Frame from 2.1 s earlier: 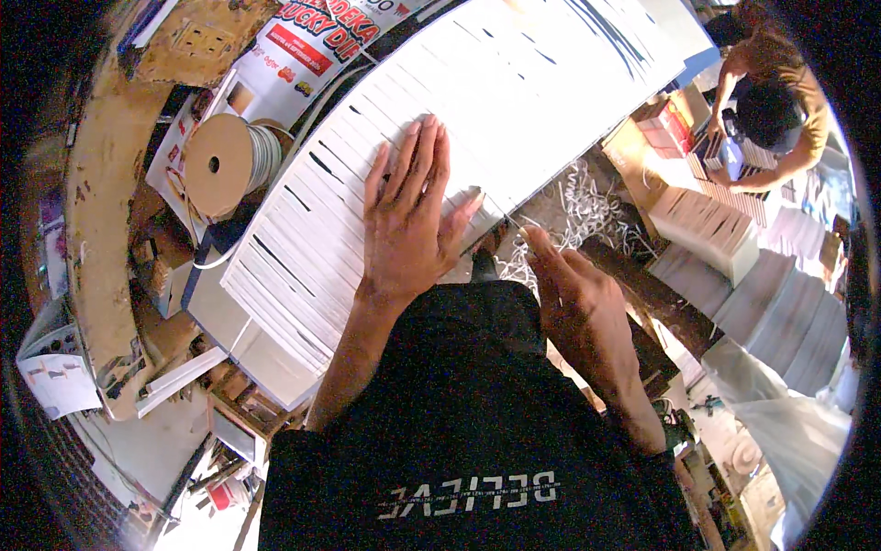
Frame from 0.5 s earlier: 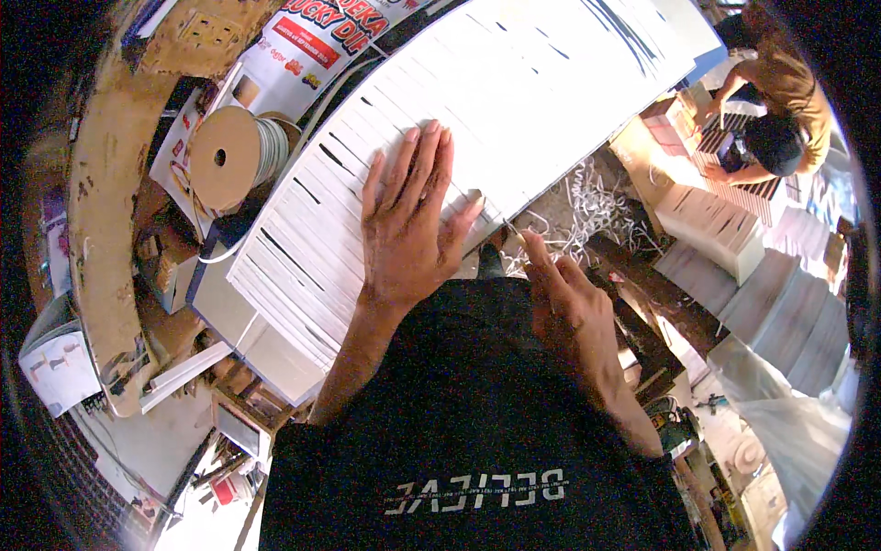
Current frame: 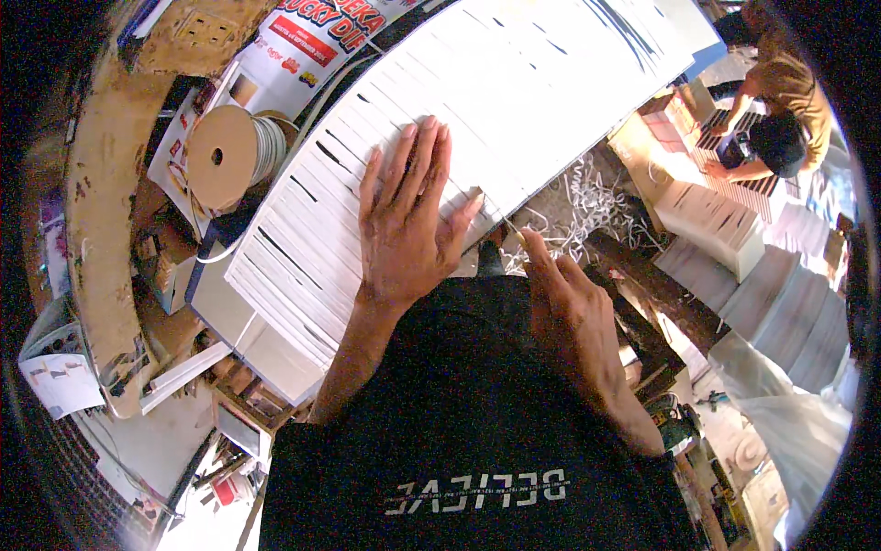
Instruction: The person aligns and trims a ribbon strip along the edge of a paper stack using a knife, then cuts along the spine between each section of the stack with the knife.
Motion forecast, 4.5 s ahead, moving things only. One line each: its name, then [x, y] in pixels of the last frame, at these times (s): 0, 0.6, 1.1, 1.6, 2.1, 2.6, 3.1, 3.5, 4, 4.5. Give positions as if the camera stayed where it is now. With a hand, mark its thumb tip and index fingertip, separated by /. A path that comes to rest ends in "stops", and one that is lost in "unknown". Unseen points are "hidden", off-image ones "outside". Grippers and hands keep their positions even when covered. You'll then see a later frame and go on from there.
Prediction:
thin-bladed knife: [518, 231] [555, 282] [506, 241] [514, 247] [537, 255] [492, 253] [507, 262] [540, 289] [485, 259] [498, 273]
right hand: [540, 278]/[529, 232] [576, 309]/[571, 295] [525, 287]/[516, 245] [541, 298]/[524, 250] [556, 307]/[544, 264] [511, 292]/[503, 254] [533, 306]/[516, 260] [564, 333]/[551, 300] [505, 298]/[495, 260] [524, 316]/[508, 274]

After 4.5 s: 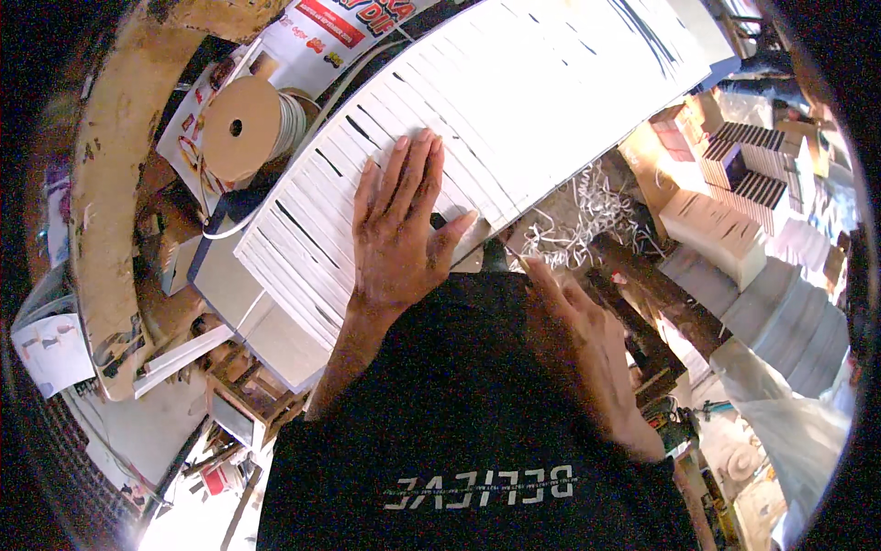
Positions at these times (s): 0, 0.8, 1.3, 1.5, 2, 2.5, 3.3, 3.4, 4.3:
thin-bladed knife: [522, 260] [551, 274] [499, 256] [499, 255] [507, 260] [503, 256] [510, 274] [515, 270] [508, 258]
right hand: [544, 306]/[531, 262] [552, 317]/[553, 286] [518, 299]/[507, 259] [516, 298]/[508, 256] [524, 305]/[516, 264] [523, 300]/[511, 260] [535, 323]/[525, 277] [540, 330]/[534, 290] [514, 298]/[517, 272]

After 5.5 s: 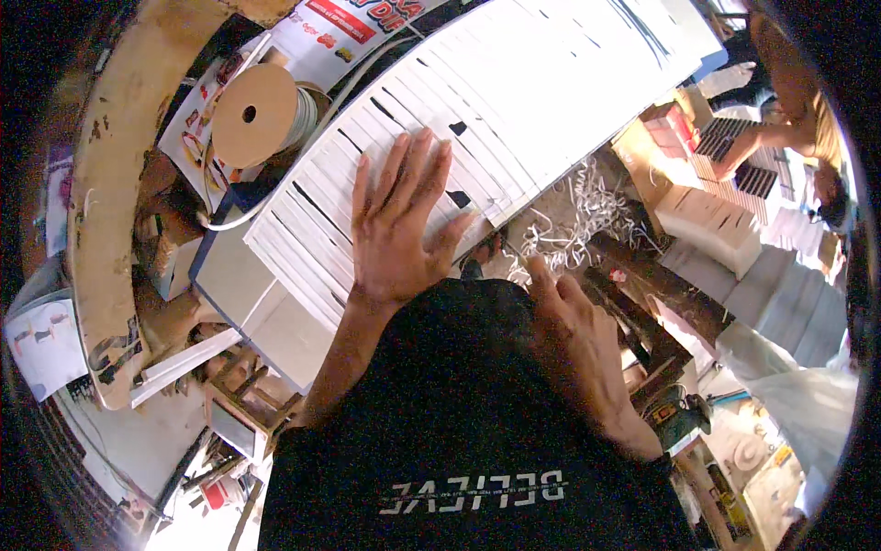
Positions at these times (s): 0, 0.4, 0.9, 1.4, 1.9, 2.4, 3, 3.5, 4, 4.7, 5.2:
thin-bladed knife: [520, 258] [551, 276] [503, 255] [505, 255] [516, 269] [488, 256] [483, 257] [536, 301] [475, 269] stops
left hand: [466, 210]/[443, 143] [460, 226]/[431, 150] [461, 222]/[436, 153] [463, 224]/[436, 155] [458, 221]/[425, 150] [445, 229]/[419, 160] [449, 230]/[422, 160] [444, 231]/[415, 163] [434, 235]/[404, 172] unknown
right hand: [541, 311]/[531, 264] [560, 312]/[554, 287] [523, 296]/[512, 255] [524, 303]/[513, 261] [530, 310]/[520, 275] [510, 302]/[499, 256] [507, 313]/[499, 262] [548, 341]/[539, 302] [497, 306]/[486, 265] [495, 307]/[486, 267] [501, 326]/[494, 271]

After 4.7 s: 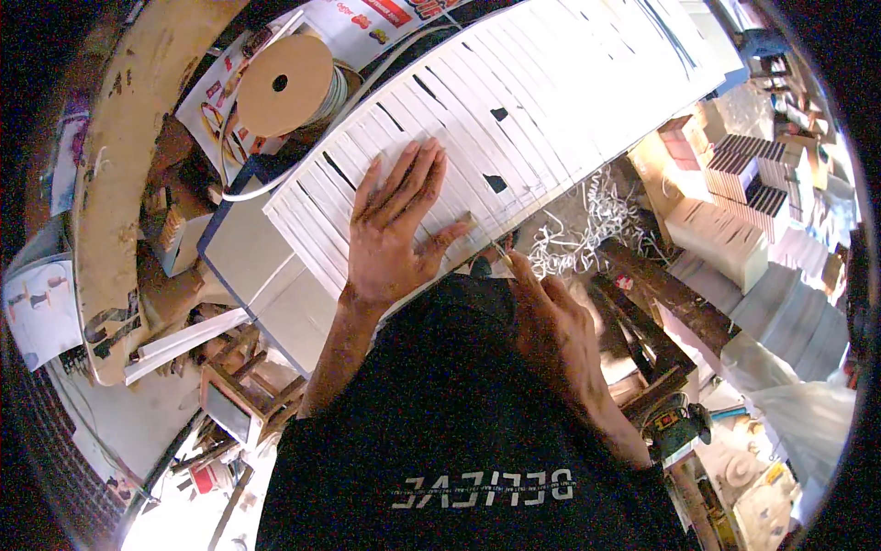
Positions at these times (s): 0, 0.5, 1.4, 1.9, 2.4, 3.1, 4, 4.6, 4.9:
thin-bladed knife: [504, 255] [503, 255] [508, 274] [496, 266] [509, 296] [476, 274] [483, 282] [533, 326] [474, 280]
right hand: [518, 298]/[513, 256] [524, 317]/[521, 261] [524, 320]/[520, 270] [510, 308]/[505, 268] [524, 335]/[522, 294] [502, 327]/[488, 270] [505, 342]/[498, 283] [530, 352]/[530, 320] [488, 321]/[483, 282]

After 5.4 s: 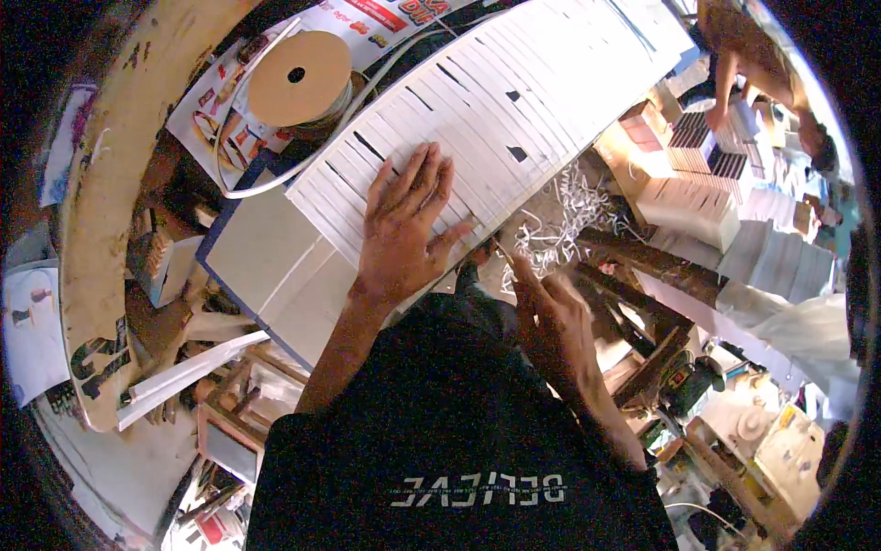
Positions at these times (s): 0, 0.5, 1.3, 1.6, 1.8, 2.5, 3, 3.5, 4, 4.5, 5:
thin-bladed knife: [507, 258] [512, 257] [506, 256] [491, 257] [495, 258] [497, 260] [500, 260] [528, 293] [483, 263] [494, 276] [509, 275]
right hand: [521, 294]/[513, 255] [531, 305]/[520, 258] [519, 295]/[510, 257] [506, 289]/[496, 253] [512, 291]/[500, 256] [508, 294]/[502, 258] [519, 303]/[509, 264] [536, 319]/[531, 296] [503, 308]/[488, 260] [511, 318]/[501, 276] [519, 316]/[514, 276]

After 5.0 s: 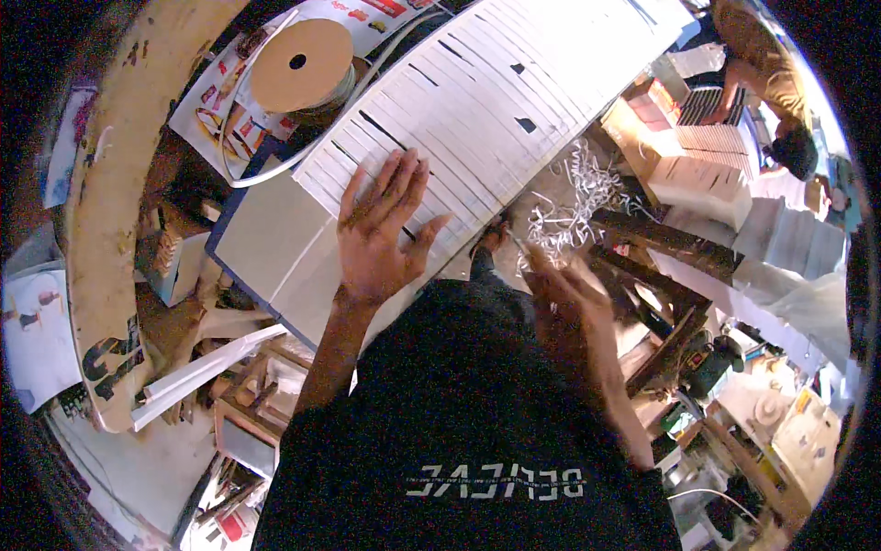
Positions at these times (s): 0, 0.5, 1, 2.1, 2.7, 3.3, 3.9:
thin-bladed knife: [523, 249] [483, 245] [485, 246] [480, 246] [481, 244] [488, 240] [470, 237]
right hand: [536, 292]/[529, 250] [505, 284]/[491, 241] [507, 288]/[494, 242] [509, 298]/[488, 245] [509, 292]/[489, 243] [513, 294]/[497, 239] [498, 283]/[481, 234]

